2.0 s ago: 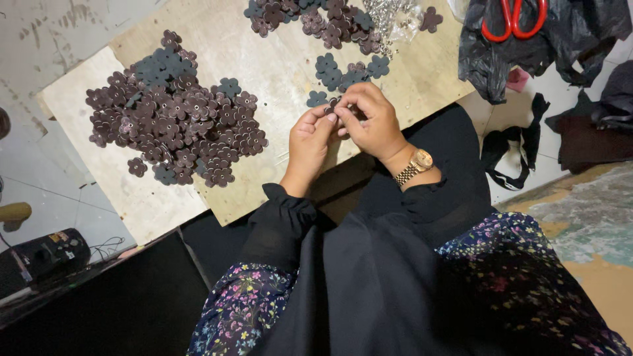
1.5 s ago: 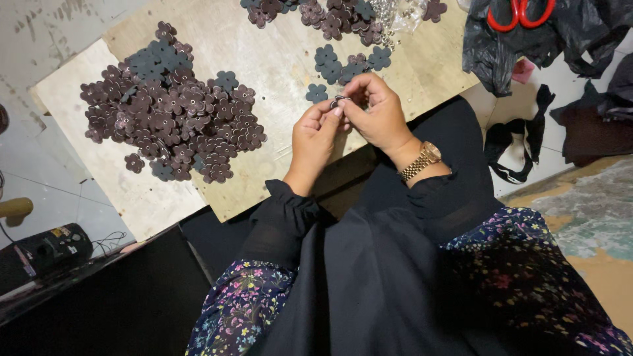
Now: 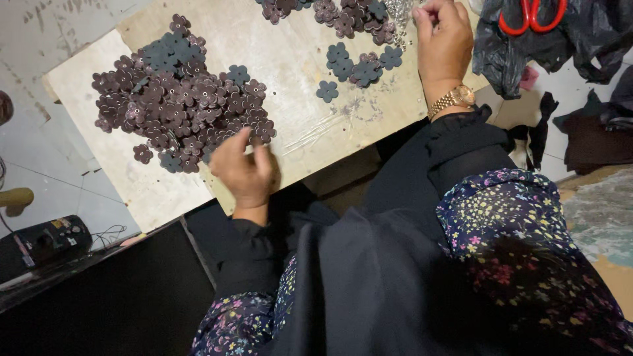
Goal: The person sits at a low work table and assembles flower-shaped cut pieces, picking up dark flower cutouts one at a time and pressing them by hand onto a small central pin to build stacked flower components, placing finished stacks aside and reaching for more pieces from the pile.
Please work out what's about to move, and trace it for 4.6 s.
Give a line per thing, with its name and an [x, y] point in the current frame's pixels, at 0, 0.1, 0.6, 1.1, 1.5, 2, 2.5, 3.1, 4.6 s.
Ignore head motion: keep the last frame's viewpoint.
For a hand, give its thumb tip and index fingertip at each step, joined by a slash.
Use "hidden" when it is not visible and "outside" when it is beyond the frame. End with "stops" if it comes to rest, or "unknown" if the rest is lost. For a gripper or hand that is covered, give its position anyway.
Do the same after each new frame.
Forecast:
dark flower cutout: [327, 91] [327, 91] [326, 85] [324, 81] [317, 97] [324, 95] [324, 95] [325, 95] [330, 109]
left hand: [261, 140]/[249, 128] [300, 138]/[291, 126] [337, 95]/[326, 80] [326, 92]/[321, 88] [304, 99]/[306, 96] [318, 100]/[322, 98] [321, 102]/[324, 96] [320, 103]/[325, 97] [325, 111]/[330, 105]
right hand: [419, 11]/[427, 13] [423, 12]/[427, 9] [427, 12]/[432, 6] [397, 53]/[403, 49] [325, 103]/[327, 96] [330, 105]/[329, 97] [335, 97]/[336, 93] [332, 100]/[334, 96] [422, 12]/[424, 9]

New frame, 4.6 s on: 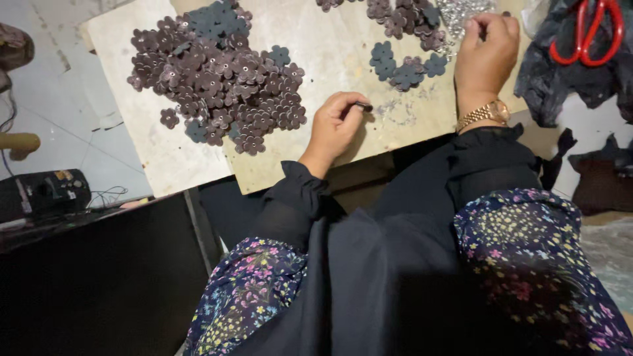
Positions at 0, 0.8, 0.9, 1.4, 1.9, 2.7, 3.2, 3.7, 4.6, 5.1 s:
dark flower cutout: [363, 106] [276, 36] stops
dark flower cutout: [386, 67] [386, 67] [386, 67] [380, 67] [358, 85] [361, 92] [363, 93] [370, 94] [366, 96] [368, 103]
left hand: [359, 107]/[364, 102] [315, 97]/[308, 85] [368, 96]/[368, 76] [380, 79]/[382, 63] [354, 96]/[358, 86] [355, 96]/[359, 89] [358, 98]/[361, 90] [358, 103]/[360, 95] stops
right hand: [473, 26]/[476, 22] [475, 24]/[476, 17] [479, 20]/[481, 14] [471, 22]/[478, 21] [477, 30]/[479, 24] [372, 94]/[371, 90] [369, 96]/[372, 86] [367, 99]/[376, 88] [368, 100]/[376, 90] [424, 62]/[424, 60]

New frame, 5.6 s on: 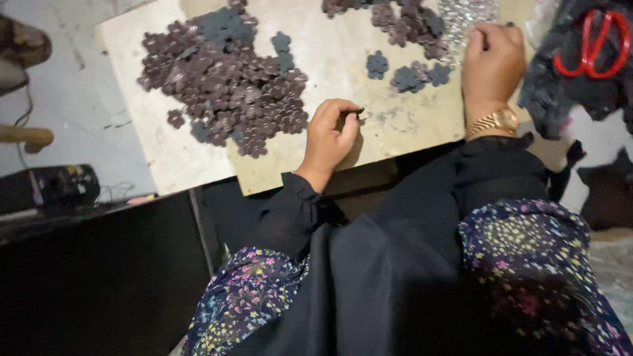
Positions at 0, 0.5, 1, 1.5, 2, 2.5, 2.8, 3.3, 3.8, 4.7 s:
dark flower cutout: [377, 63] [377, 63] [377, 63] [349, 92] [358, 100] [356, 98] [357, 99] [364, 111] [368, 114] hidden
left hand: [348, 114]/[349, 109] [331, 115]/[324, 97] [376, 73]/[375, 58] [345, 102]/[346, 91] [352, 110]/[358, 104] [352, 108]/[358, 102] [353, 110]/[359, 101] [359, 117]/[363, 109] [364, 121]/[368, 113] [329, 111]/[328, 98]
right hand: [477, 36]/[479, 26] [478, 32]/[484, 33] [475, 32]/[481, 31] [399, 95]/[399, 92] [364, 106]/[370, 101] [365, 104]/[367, 100] [365, 104]/[369, 100] [407, 86]/[407, 83] [468, 32]/[471, 26] [460, 33]/[463, 22]

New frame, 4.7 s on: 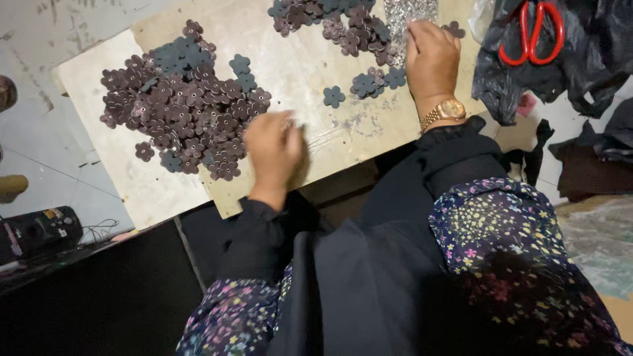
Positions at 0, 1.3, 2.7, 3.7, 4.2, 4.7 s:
dark flower cutout: [333, 97] [314, 91] [332, 106] [329, 128] hidden hidden
left hand: [295, 126]/[292, 113] [311, 98]/[309, 88] [325, 113]/[330, 109] [321, 132]/[321, 126] [225, 131]/[201, 116] [368, 104]/[366, 77]
right hand: [409, 36]/[411, 26] [415, 49]/[418, 47] [341, 113]/[338, 108] [421, 53]/[420, 44] [423, 41]/[428, 35] [424, 35]/[428, 33]

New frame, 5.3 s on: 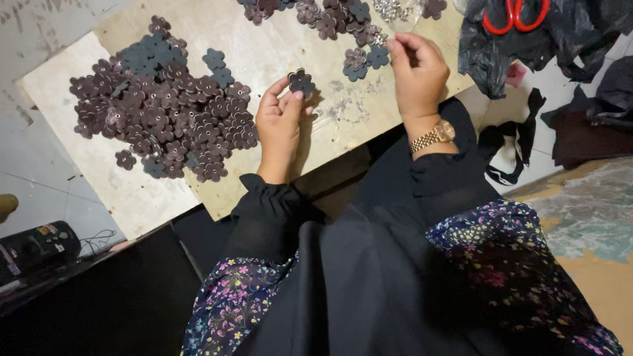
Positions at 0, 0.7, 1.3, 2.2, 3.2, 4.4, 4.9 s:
dark flower cutout: [301, 82] [323, 101] [303, 100] [308, 104] hidden hidden hidden
left hand: [297, 97]/[291, 81] [327, 111]/[321, 106] [290, 101]/[295, 100] [305, 112]/[307, 104] [209, 115]/[188, 105] [309, 103]/[304, 88] [307, 104]/[314, 97]
right hand: [392, 42]/[398, 37] [345, 82]/[345, 75] [314, 110]/[310, 104] [316, 106]/[313, 102] [402, 16]/[404, 7] [373, 54]/[377, 55] [322, 100]/[320, 93]

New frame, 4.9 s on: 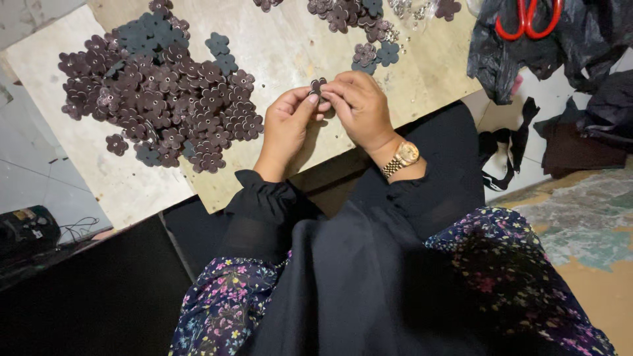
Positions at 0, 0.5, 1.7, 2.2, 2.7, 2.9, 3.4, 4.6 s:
dark flower cutout: hidden hidden hidden [321, 20] [332, 36] [318, 75] [326, 86] [329, 89]
left hand: [313, 98]/[319, 91] [315, 100]/[320, 92] [221, 110]/[196, 90] [334, 34]/[327, 14] [329, 47]/[323, 35] [320, 83]/[319, 69] [320, 95]/[327, 91] [325, 99]/[328, 91]
right hand: [329, 94]/[328, 87] [330, 94]/[333, 80] [425, 23]/[425, 17] [421, 15]/[429, 16] [430, 10]/[432, 3] [405, 44]/[405, 39] [333, 95]/[332, 91] [340, 90]/[336, 83]

